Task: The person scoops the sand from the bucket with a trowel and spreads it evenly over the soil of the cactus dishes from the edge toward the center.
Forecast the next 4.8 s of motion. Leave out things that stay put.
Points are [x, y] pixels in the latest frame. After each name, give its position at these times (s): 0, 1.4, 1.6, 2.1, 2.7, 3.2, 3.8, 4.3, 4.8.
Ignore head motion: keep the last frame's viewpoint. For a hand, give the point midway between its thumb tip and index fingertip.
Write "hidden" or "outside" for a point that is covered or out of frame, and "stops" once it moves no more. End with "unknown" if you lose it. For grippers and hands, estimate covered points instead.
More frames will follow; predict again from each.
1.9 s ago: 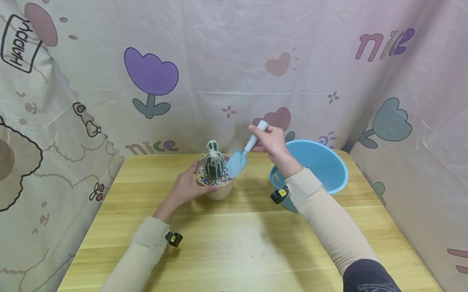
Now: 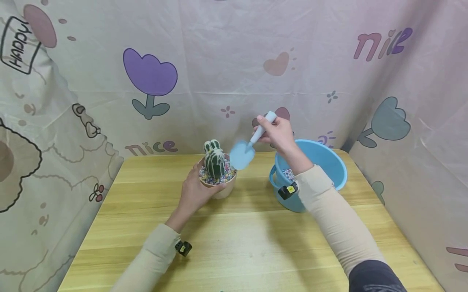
light blue trowel: [250, 145] [309, 139] [306, 146] [303, 158] [302, 161] [301, 162] [301, 167] stops
left hand: [210, 172] [246, 167] [257, 169] [268, 167] [276, 167] stops
right hand: [254, 119] [315, 117] [309, 124] [305, 140] [305, 144] [301, 146] [299, 148] stops

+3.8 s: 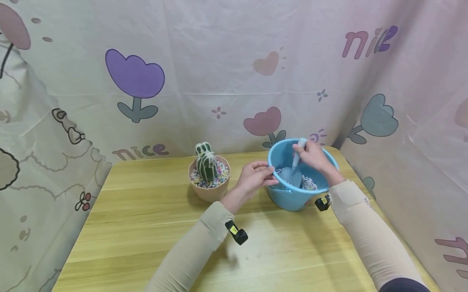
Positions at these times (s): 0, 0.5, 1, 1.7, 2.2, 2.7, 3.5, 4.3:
light blue trowel: [294, 166] [295, 169] [295, 170] [299, 168] [303, 162] [307, 160] [307, 155] [292, 147]
left hand: [269, 167] [269, 167] [269, 167] [269, 167] [269, 167] [269, 167] [270, 167] [250, 144]
right hand: [291, 147] [292, 148] [291, 150] [297, 146] [305, 139] [314, 137] [318, 133] [305, 126]

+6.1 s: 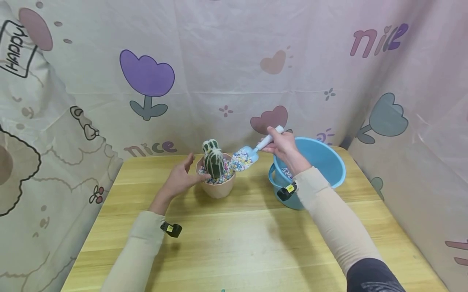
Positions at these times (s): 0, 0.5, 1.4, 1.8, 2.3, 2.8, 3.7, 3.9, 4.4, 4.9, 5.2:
left hand: [195, 165] [200, 171] [204, 173] [208, 174] [205, 172] [211, 175] [204, 173] [205, 173] [212, 174] [209, 172] [209, 173]

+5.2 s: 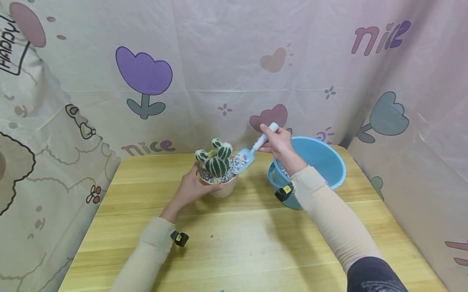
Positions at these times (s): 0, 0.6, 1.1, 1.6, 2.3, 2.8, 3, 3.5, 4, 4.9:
right hand: [259, 126] [258, 126] [257, 125] [255, 125] [256, 125] [254, 124] [253, 125] [252, 124] [254, 122] [251, 116]

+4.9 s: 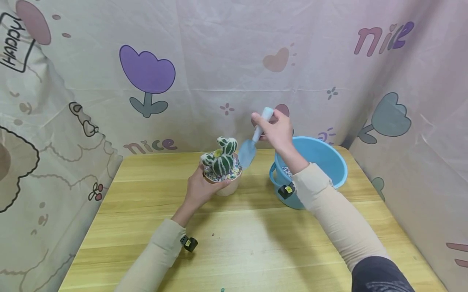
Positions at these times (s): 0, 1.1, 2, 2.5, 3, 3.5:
light blue trowel: [254, 142] [312, 139] [300, 160] stops
right hand: [253, 115] [322, 114] [298, 139] [298, 141] [306, 132] [307, 131]

